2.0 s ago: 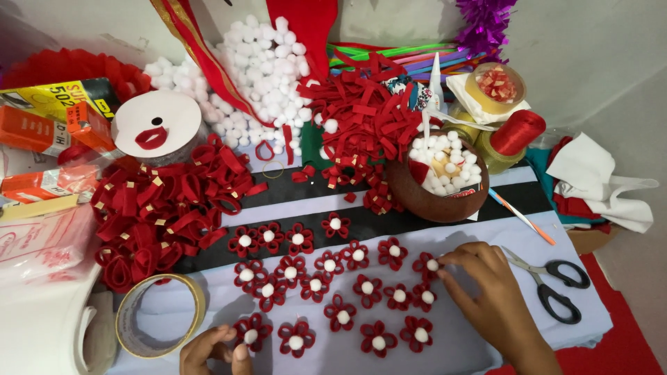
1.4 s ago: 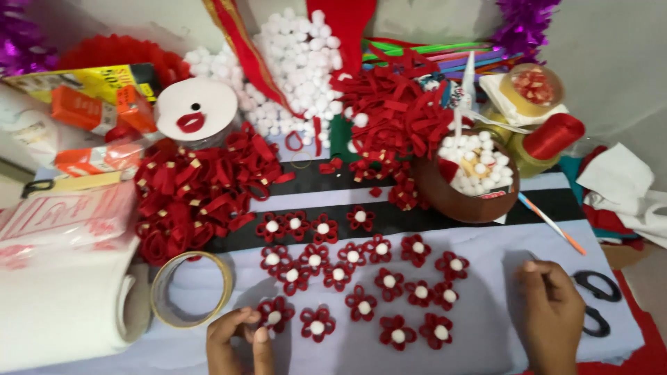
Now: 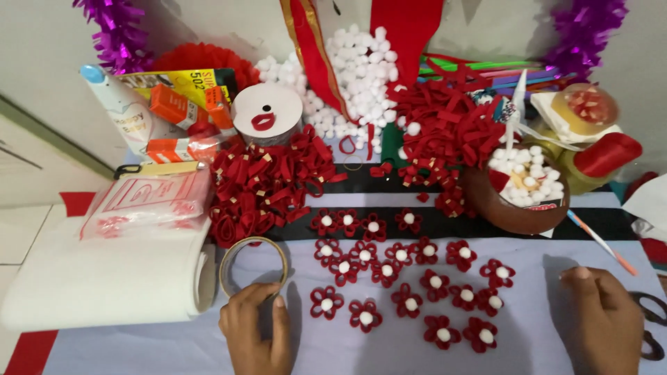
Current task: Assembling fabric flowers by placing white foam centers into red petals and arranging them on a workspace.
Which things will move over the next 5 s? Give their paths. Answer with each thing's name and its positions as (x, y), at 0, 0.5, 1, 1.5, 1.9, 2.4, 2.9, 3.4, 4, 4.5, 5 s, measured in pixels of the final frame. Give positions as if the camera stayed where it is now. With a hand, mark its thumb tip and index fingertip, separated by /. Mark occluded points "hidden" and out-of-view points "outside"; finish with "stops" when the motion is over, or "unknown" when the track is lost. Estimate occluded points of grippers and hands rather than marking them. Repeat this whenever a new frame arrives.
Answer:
small red felt petal loop: (386, 168) (386, 168) (386, 168) (382, 185) (379, 202) (382, 214) (394, 220) (395, 203) (354, 199) stops
left hand: (279, 304)/(276, 286) (275, 302)/(273, 289) (293, 298)/(296, 288) (356, 185)/(357, 181) (377, 199)/(368, 193) (376, 212)/(376, 207) (384, 218)/(387, 213) (372, 202)/(375, 199) (332, 199)/(328, 205) (331, 199)/(331, 201) (332, 199)/(332, 200)
right hand: (579, 273)/(562, 280) (454, 204)/(445, 200) (396, 181)/(398, 177) (381, 179)/(385, 180) (383, 201)/(386, 207) (393, 212)/(392, 217) (411, 248)/(411, 230) (412, 212)/(412, 212) (368, 205)/(376, 212) (409, 174)/(404, 177) (390, 178)/(393, 176)

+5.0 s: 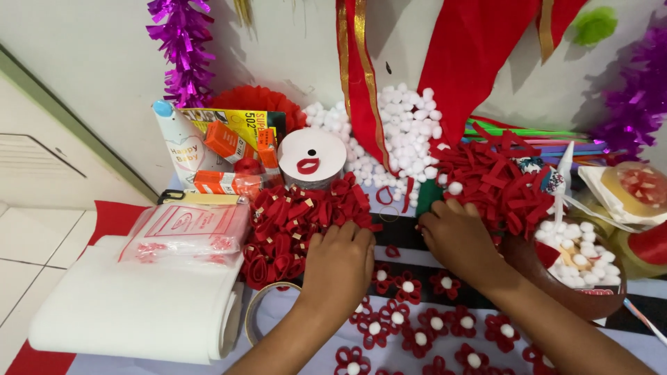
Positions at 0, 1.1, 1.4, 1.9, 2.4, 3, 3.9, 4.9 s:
small red felt petal loop: hidden (443, 233) (431, 253) (420, 257) (409, 252) (399, 248) (397, 242) (396, 241)
left hand: (367, 245)/(367, 247) (372, 246)/(371, 248) (401, 254)/(407, 243) (409, 255)/(417, 260) (389, 242)/(396, 231) stops
right hand: (424, 229)/(426, 227) (448, 240)/(447, 239) (439, 260)/(433, 255) (426, 273)/(424, 259) (411, 251)/(409, 249) (406, 258)/(404, 253) (400, 248)/(398, 244) (434, 225)/(430, 224)

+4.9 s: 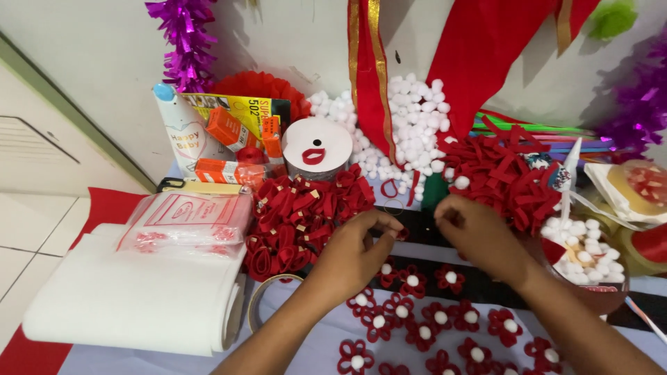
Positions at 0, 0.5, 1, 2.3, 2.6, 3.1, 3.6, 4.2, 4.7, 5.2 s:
small red felt petal loop: hidden hidden hidden (426, 255) (427, 238) (402, 236) (410, 238) stops
left hand: (391, 236)/(400, 229) (391, 238)/(398, 230) (394, 241)/(401, 234) (428, 265)/(428, 255) (404, 244)/(400, 220) (389, 236)/(396, 221) (389, 237)/(399, 226) stops
right hand: (438, 219)/(434, 218) (463, 239)/(464, 236) (465, 233)/(464, 232) (436, 261)/(433, 263) (434, 241)/(433, 244) (412, 244)/(416, 250) (438, 234)/(437, 231) (493, 261)/(483, 245) (495, 263)/(496, 263) (488, 246)/(500, 239)

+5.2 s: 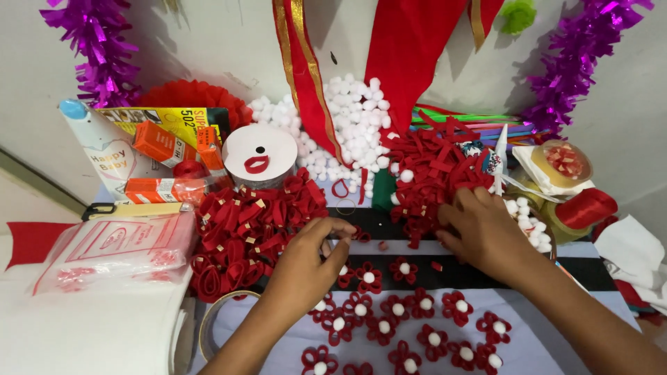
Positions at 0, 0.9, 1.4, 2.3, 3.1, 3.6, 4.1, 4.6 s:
small red felt petal loop: (384, 246) (384, 246) (384, 246) (384, 246) (384, 246) (376, 254) (383, 256) (378, 259)
left hand: (346, 241)/(355, 232) (350, 243)/(357, 235) (350, 243)/(357, 235) (351, 243)/(358, 237) (351, 246)/(360, 238) (352, 245)/(360, 237) (373, 255)/(373, 240) (372, 251)/(376, 254)
right hand: (439, 235)/(449, 227) (437, 222)/(436, 216) (419, 220)/(418, 217) (431, 239)/(423, 241) (380, 260)/(383, 246) (385, 250)/(388, 255) (392, 249)/(392, 259) (393, 255)/(387, 255)

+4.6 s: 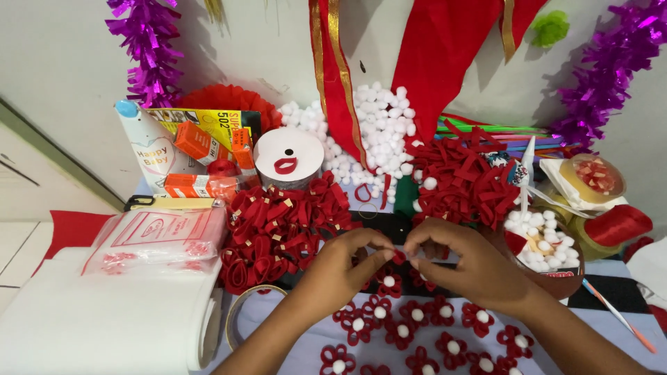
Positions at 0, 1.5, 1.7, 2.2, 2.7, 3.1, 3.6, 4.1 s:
small red felt petal loop: (398, 257) (385, 241) stops
small red felt petal loop: hidden hidden hidden hidden (425, 209) (443, 203) (451, 203) (463, 201)
left hand: (391, 252)/(395, 255) (364, 250)/(369, 245) (366, 250)/(370, 245) (366, 251)/(370, 246) (369, 251)/(372, 250) (368, 250)/(373, 247) (368, 249)/(373, 235) (364, 249)/(373, 240)
right hand: (411, 257)/(405, 257) (417, 224)/(426, 212) (433, 229)/(420, 215) (418, 217)/(418, 212) (430, 211)/(430, 213) (450, 211)/(455, 210) (464, 204)/(449, 198) (476, 210)/(459, 186)

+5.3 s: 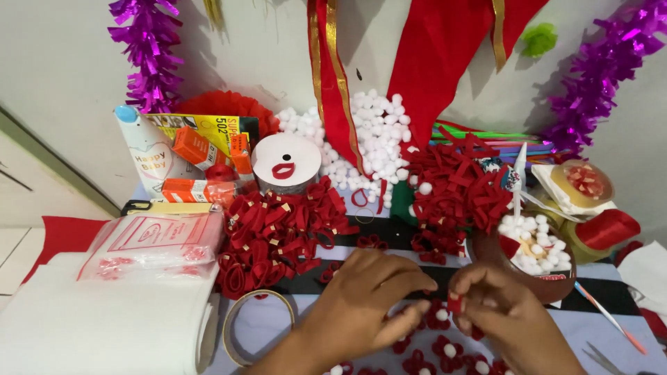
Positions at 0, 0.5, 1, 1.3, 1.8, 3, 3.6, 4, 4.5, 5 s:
small red felt petal loop: (454, 305) (450, 317) (444, 314) (441, 304) (443, 304) (388, 251) (384, 249) (385, 252) (418, 240) (404, 255)
left hand: (426, 302)/(432, 286) (443, 326)/(444, 317) (439, 312)/(438, 310) (435, 304)/(431, 294) (437, 306)/(434, 300) (342, 260)/(350, 247) (347, 263)/(353, 251) (353, 265)/(361, 252) (357, 263)/(367, 249) (403, 270)/(399, 250)
right hand: (460, 300)/(459, 294) (456, 323)/(457, 322) (456, 320)/(447, 306) (444, 325)/(447, 309) (448, 320)/(449, 304) (396, 260)/(393, 261) (388, 258)/(389, 262) (388, 254)/(394, 254) (422, 237)/(421, 231) (408, 245)/(402, 249)

